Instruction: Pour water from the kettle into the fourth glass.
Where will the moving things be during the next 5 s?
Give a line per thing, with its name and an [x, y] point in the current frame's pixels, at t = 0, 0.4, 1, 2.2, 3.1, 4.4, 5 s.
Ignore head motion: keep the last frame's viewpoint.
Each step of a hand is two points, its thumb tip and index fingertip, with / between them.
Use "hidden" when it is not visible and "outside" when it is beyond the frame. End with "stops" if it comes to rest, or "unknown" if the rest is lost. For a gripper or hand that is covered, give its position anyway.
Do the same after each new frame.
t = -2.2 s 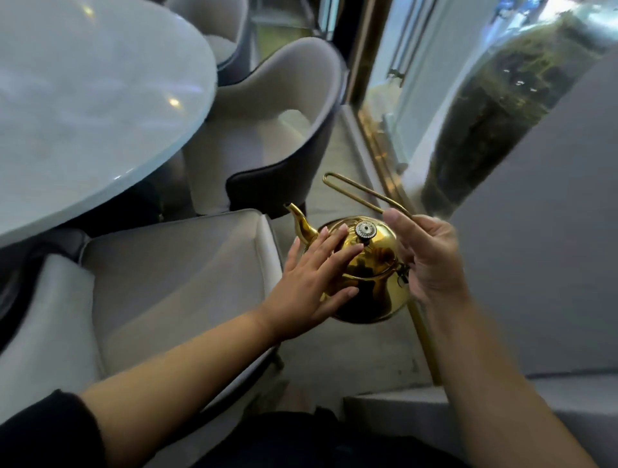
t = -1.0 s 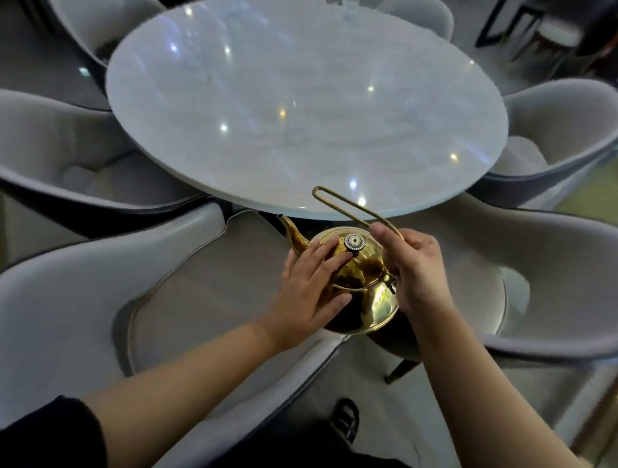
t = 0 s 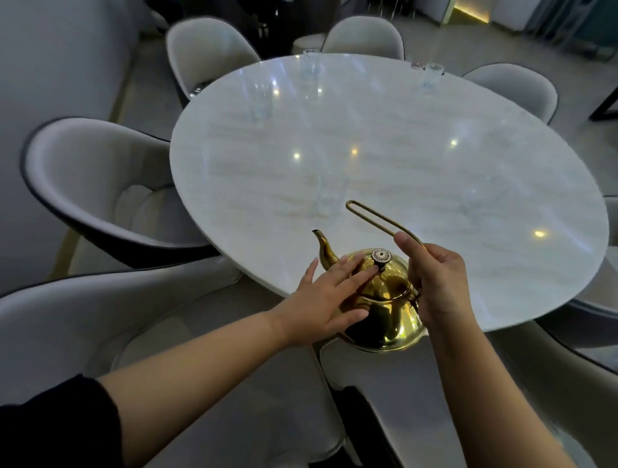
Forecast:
gold metal kettle: [380, 297] [408, 221] [403, 193] [401, 189] stops
left hand: [367, 308]/[375, 262] [395, 231]/[398, 194] [392, 209]/[392, 173] [390, 198]/[386, 165] stops
right hand: [395, 235]/[426, 271] [411, 159]/[440, 186] [386, 133]/[411, 156] [368, 128]/[385, 151] [362, 126]/[384, 145] [359, 126]/[388, 140] [363, 128]/[387, 146]

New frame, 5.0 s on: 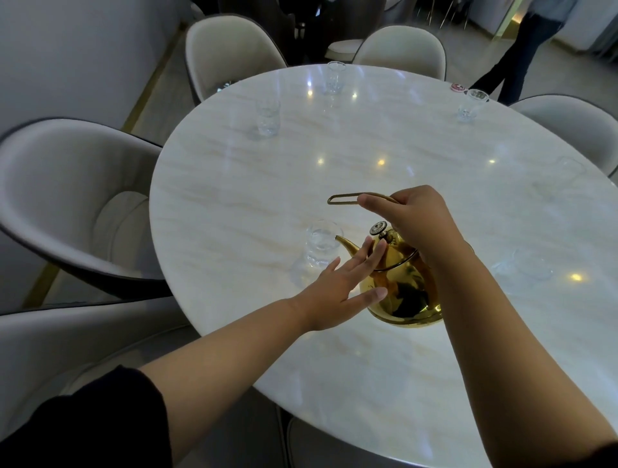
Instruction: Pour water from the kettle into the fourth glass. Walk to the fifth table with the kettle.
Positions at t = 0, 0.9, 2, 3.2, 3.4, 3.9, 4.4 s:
gold metal kettle: [400, 276] [403, 326] hidden hidden hidden hidden outside
left hand: [384, 285]/[384, 238] [396, 347]/[404, 294] unknown
right hand: [357, 194]/[388, 222] [425, 266]/[446, 310] unknown

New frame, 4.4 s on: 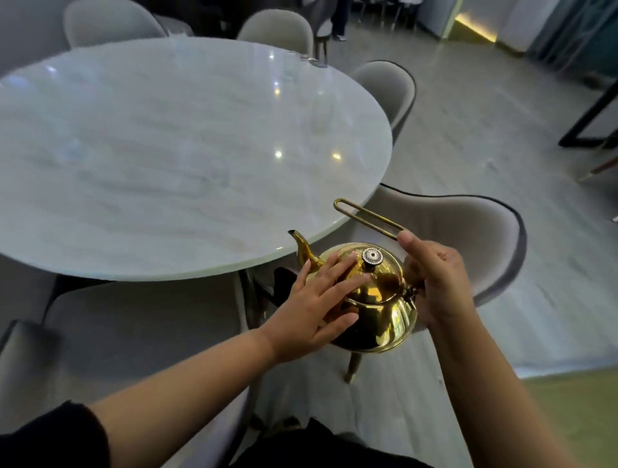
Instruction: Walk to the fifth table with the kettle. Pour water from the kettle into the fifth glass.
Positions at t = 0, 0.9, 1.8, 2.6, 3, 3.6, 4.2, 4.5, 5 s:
gold metal kettle: [369, 297] [310, 160] [269, 128] [265, 121] [265, 119] stops
left hand: [357, 308]/[370, 270] [308, 178]/[296, 149] [268, 145]/[254, 119] [262, 133]/[246, 117] [261, 136]/[246, 117] stops
right hand: [397, 237]/[428, 272] [294, 111]/[322, 124] [225, 87]/[250, 104] [213, 88]/[239, 99] [211, 87]/[239, 96] [211, 88]/[238, 99] [211, 90]/[240, 93] [210, 90]/[237, 98] [207, 88]/[237, 91]

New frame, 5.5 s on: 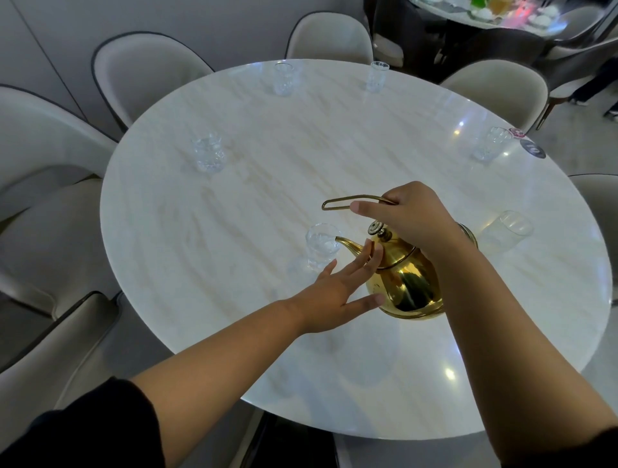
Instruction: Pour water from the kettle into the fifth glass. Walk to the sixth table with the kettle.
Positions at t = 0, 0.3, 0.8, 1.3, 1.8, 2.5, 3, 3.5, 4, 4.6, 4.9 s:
gold metal kettle: [406, 271] [405, 279] [405, 319] outside outside hidden hidden outside outside outside outside
left hand: [384, 293]/[384, 244] [388, 299]/[389, 249] [396, 338]/[399, 287] outside/[432, 445] outside unknown
right hand: [351, 200]/[384, 224] [372, 204]/[399, 230] [420, 259]/[449, 298] [480, 443]/outside unknown

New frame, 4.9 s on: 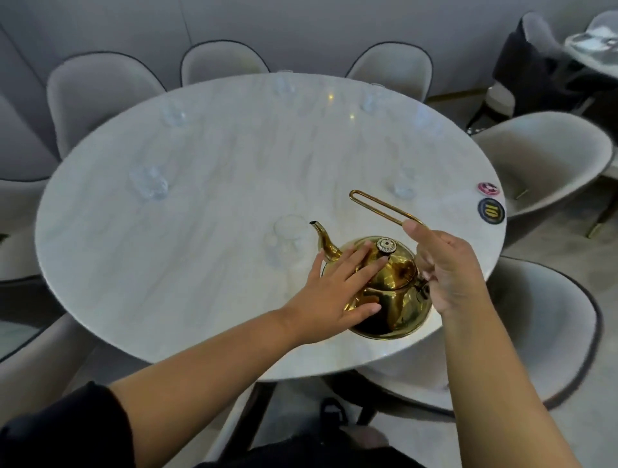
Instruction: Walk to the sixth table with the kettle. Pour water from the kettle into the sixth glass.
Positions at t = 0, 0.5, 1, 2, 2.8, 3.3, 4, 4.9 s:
gold metal kettle: [381, 287] [388, 230] [373, 218] [357, 209] [356, 200] [356, 196] stops
left hand: [380, 299]/[386, 254] [386, 248]/[381, 208] [368, 246]/[363, 206] [352, 240]/[343, 200] [348, 234]/[338, 195] [348, 231]/[337, 192] stops
right hand: [406, 222]/[441, 260] [384, 172]/[424, 189] [346, 162]/[377, 185] [307, 163]/[344, 172] [296, 160]/[333, 168] [292, 159]/[330, 164] stops

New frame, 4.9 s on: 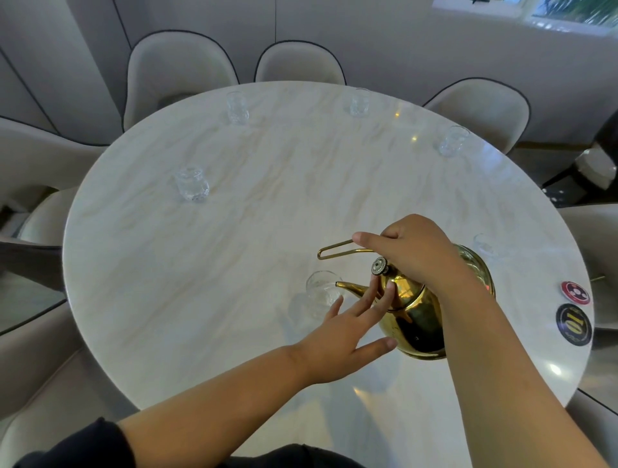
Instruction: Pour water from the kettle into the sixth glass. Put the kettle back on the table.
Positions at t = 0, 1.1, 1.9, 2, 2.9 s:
gold metal kettle: [422, 303] [428, 300] [344, 169] [341, 166] [339, 167]
left hand: [398, 338]/[397, 282] [426, 325]/[432, 277] [344, 188]/[348, 157] [341, 184]/[345, 155] [341, 180]/[345, 154]
right hand: [352, 230]/[401, 254] [446, 232]/[481, 268] [358, 127]/[377, 146] [355, 126]/[373, 146] [363, 130]/[360, 138]

